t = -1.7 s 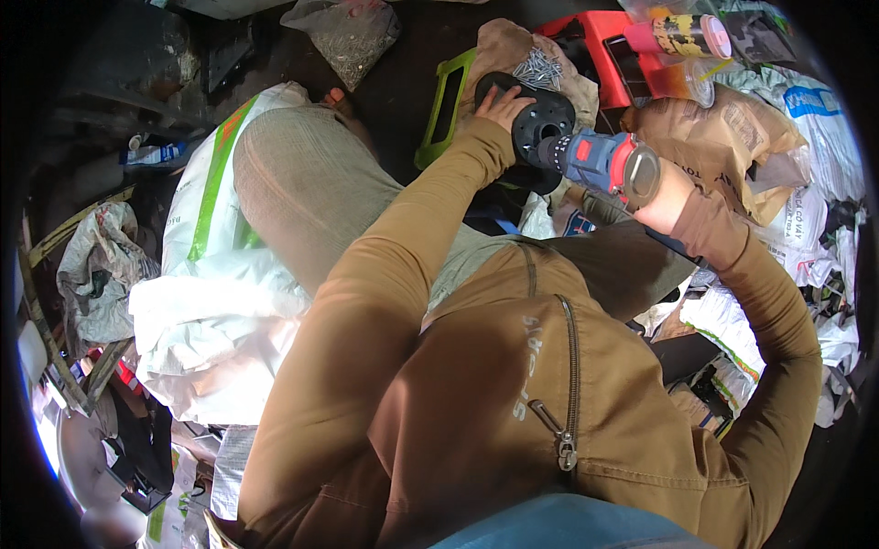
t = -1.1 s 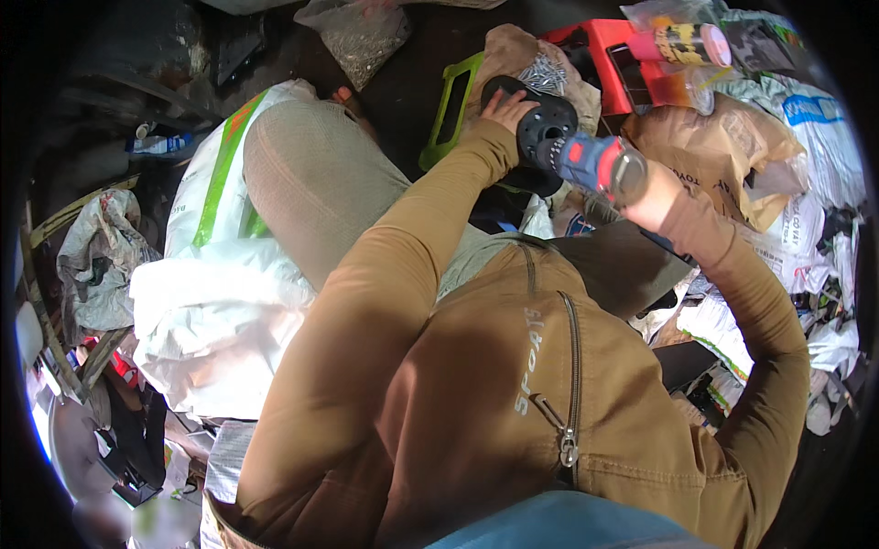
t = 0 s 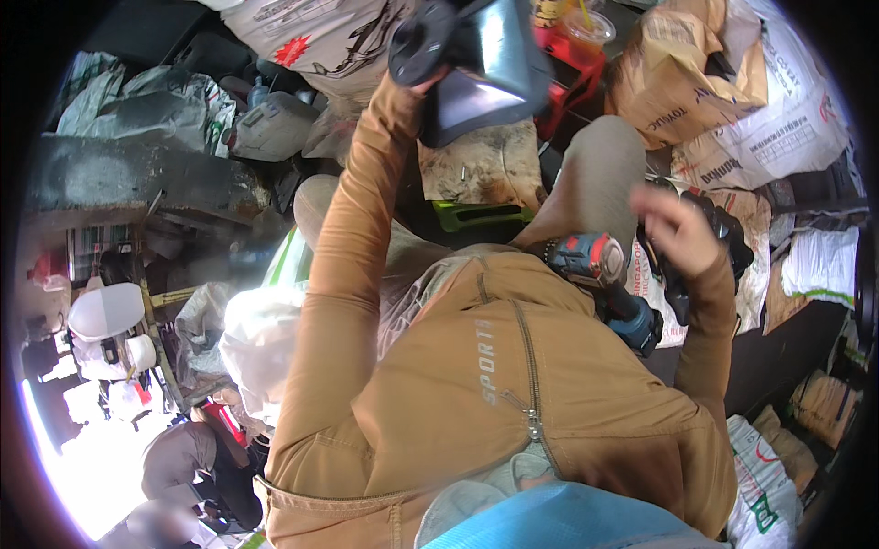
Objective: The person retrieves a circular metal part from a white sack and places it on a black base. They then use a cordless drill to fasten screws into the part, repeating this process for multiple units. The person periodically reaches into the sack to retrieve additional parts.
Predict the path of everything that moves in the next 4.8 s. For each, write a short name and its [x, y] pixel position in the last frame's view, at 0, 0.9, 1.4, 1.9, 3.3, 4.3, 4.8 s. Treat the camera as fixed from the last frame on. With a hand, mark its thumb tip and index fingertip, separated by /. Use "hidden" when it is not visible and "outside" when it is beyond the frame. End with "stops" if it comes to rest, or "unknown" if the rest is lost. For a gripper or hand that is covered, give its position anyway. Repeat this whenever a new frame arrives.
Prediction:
black square base: hidden hidden hidden hidden hidden [467, 189] [481, 172]
left hand: [445, 58]/[443, 36] [448, 174]/[443, 175] [454, 118]/[447, 114] [321, 196]/[322, 175] [323, 209]/[318, 208] [438, 180]/[446, 176] [440, 181]/[415, 176]
right hand: [647, 222]/[633, 198] [708, 295]/[696, 297] [720, 240]/[711, 247] [680, 122]/[671, 107] unknown

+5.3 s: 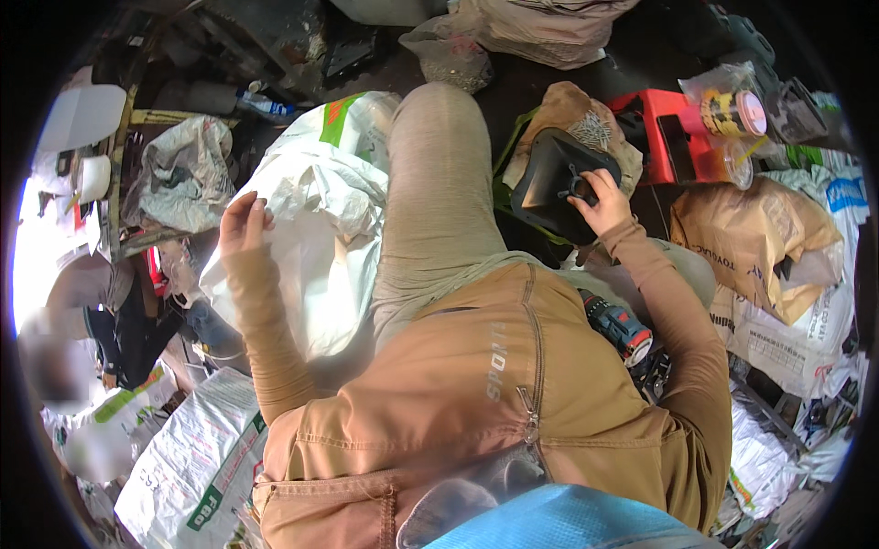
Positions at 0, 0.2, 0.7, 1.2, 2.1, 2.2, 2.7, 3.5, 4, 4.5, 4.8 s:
round metal flange with holes: hidden hidden hidden hidden [343, 194] [500, 162] [606, 179] [567, 188] stops
white sack with green stripe: [309, 226] [312, 229] [308, 236] [319, 220] [327, 164] stops
left hand: [258, 201]/[255, 192] [254, 226]/[252, 216] [302, 288]/[308, 282] [358, 181]/[352, 177] [303, 217]/[299, 193] [438, 184]/[457, 173] [595, 163]/[594, 149] [563, 168]/[559, 162] stops
right hand: [573, 201]/[583, 176] [570, 211]/[579, 187] [578, 197]/[588, 172] [612, 187]/[638, 156] [621, 183]/[614, 170] [618, 187]/[595, 174] [630, 188]/[620, 173] [588, 188]/[585, 186] stops

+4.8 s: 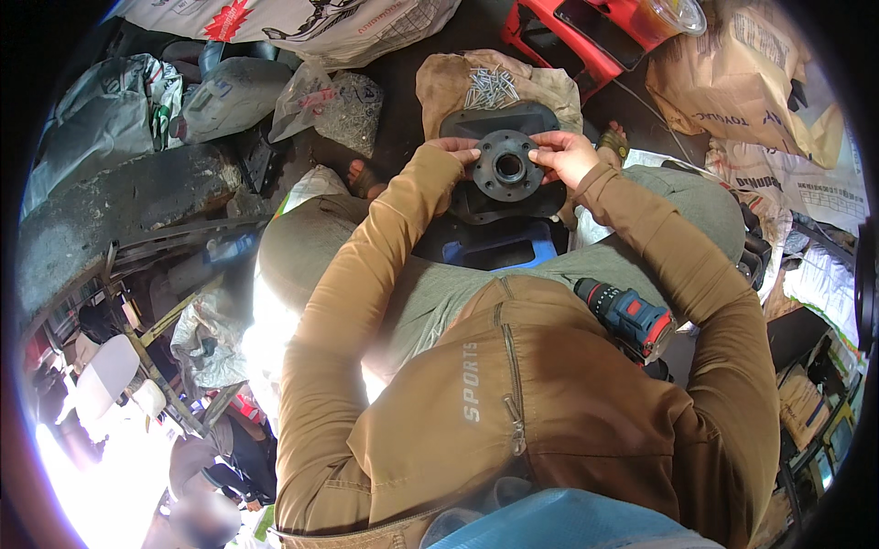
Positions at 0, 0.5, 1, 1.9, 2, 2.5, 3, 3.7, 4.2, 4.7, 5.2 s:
blue and red cordless drill: [633, 317] [633, 317] [633, 317] [633, 317] [633, 317] [633, 317] [633, 317] [633, 317] [638, 324] [714, 330] [731, 361]
left hand: [480, 152]/[482, 148] [478, 148]/[482, 143] [481, 150]/[481, 145] [481, 147]/[481, 143] [482, 155]/[480, 153] [482, 169]/[478, 166] [485, 153]/[482, 151] [446, 105]/[435, 102] [465, 76]/[464, 71] [489, 89]/[501, 80] [527, 189]/[540, 177]
right hand: [527, 153]/[523, 143] [527, 151]/[524, 142] [526, 152]/[523, 142] [528, 149]/[524, 142] [529, 157]/[525, 153] [530, 166]/[528, 159] [529, 150]/[529, 145] [596, 110]/[601, 88] [637, 364]/[658, 312] [678, 386]/[697, 342] [675, 390]/[680, 326]

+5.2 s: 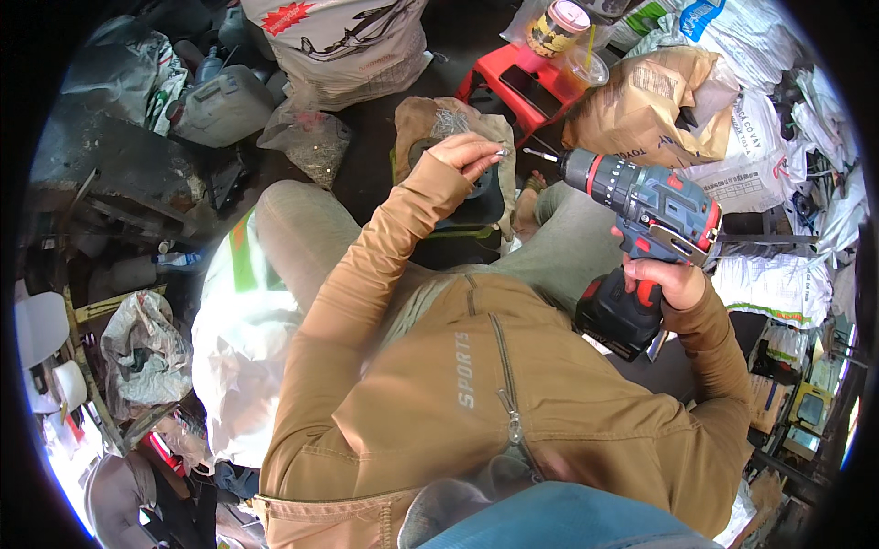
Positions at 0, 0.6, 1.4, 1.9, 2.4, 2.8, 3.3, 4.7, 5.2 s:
blue and red cordless drill: [657, 203] [658, 200] [583, 147] [540, 139] [536, 146] [542, 148] [522, 145] [585, 273] [565, 286]
round metal flange with holes: [477, 181] [473, 176] [468, 168] [474, 174] [474, 174] [475, 171] [474, 175] [464, 174] [459, 177]
left hand: [492, 161]/[501, 152] [504, 166]/[511, 153] [485, 200]/[455, 126] [484, 200]/[467, 145] [484, 202]/[471, 149] [488, 203]/[473, 148] [486, 202]/[471, 148] [471, 203]/[455, 145] [461, 219]/[443, 156]
right hand: [632, 270]/[616, 229] [641, 266]/[620, 230] [597, 195]/[581, 168] [561, 176]/[554, 169] [557, 164]/[539, 151] [556, 166]/[538, 156] [546, 162]/[539, 153] [595, 304]/[583, 272] [617, 275]/[593, 262]

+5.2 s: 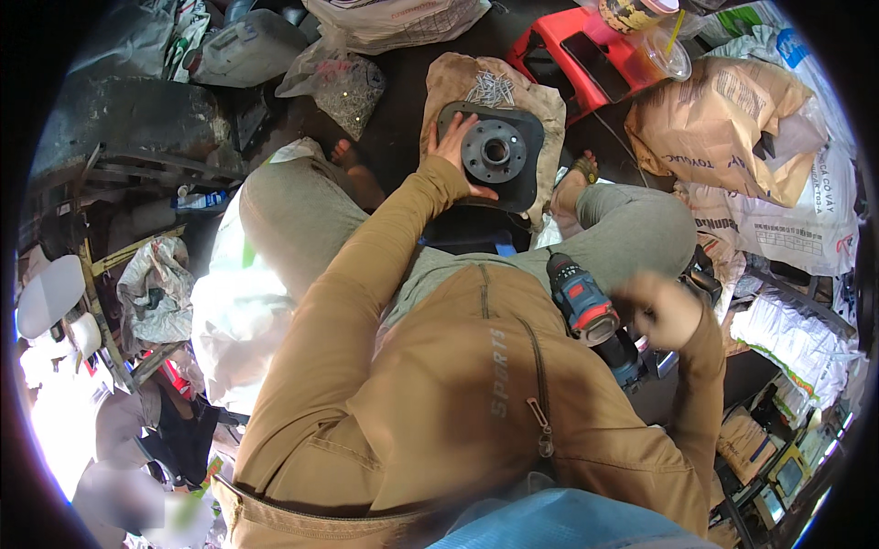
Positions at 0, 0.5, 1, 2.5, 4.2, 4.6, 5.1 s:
blue and red cordless drill: [582, 302] [582, 302] [582, 302] [674, 248] [600, 183] [608, 196] [589, 190]
left hand: [489, 197]/[480, 124] [485, 177]/[483, 127] [488, 182]/[483, 125] [505, 131]/[520, 138] [516, 180]/[501, 129] stops
right hand: [638, 315]/[617, 292] [485, 183]/[494, 118] [484, 188]/[494, 121] [627, 310]/[623, 270] [594, 216]/[579, 190] [601, 213]/[600, 205] [578, 210]/[587, 195]

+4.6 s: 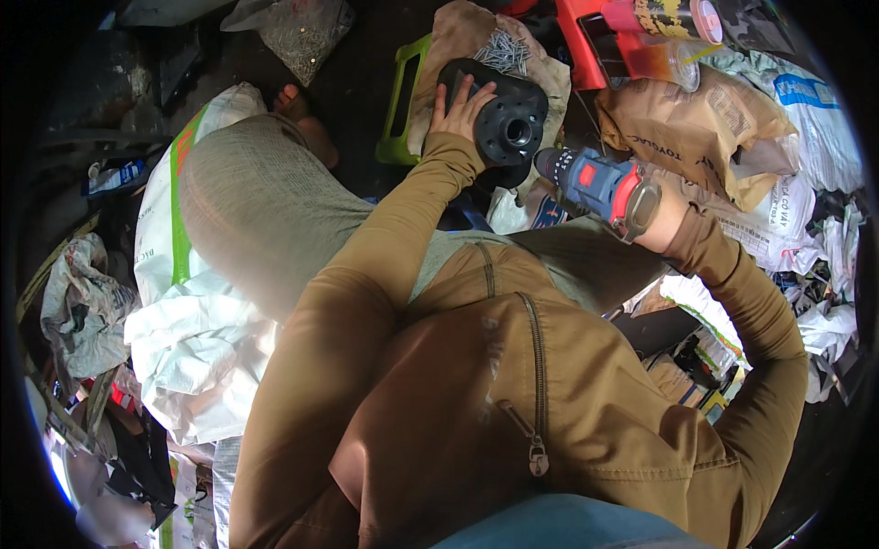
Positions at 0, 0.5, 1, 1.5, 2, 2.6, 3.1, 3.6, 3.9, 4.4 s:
blue and red cordless drill: [606, 188] [594, 184] [672, 289] [672, 320] [677, 298] [670, 263] [676, 258] [639, 157] [611, 133] [600, 128]
small silver screw: hidden hidden hidden hidden [523, 34] [576, 130] [571, 130] hidden hidden hidden
left hand: [507, 151]/[498, 99] [504, 152]/[497, 95] [442, 116]/[435, 77] [463, 39]/[453, 34] [518, 33]/[516, 28] [553, 115]/[564, 123] [546, 115]/[560, 116] [444, 106]/[434, 80] [487, 158]/[487, 83] [502, 149]/[501, 91]
right hand: [606, 211]/[604, 200] [591, 209]/[597, 191] [648, 323]/[649, 298] [630, 348]/[634, 332] [637, 328]/[645, 315] [624, 292]/[630, 278] [627, 289]/[637, 262] [632, 215]/[630, 183] [614, 189]/[609, 165] [608, 166]/[587, 133]

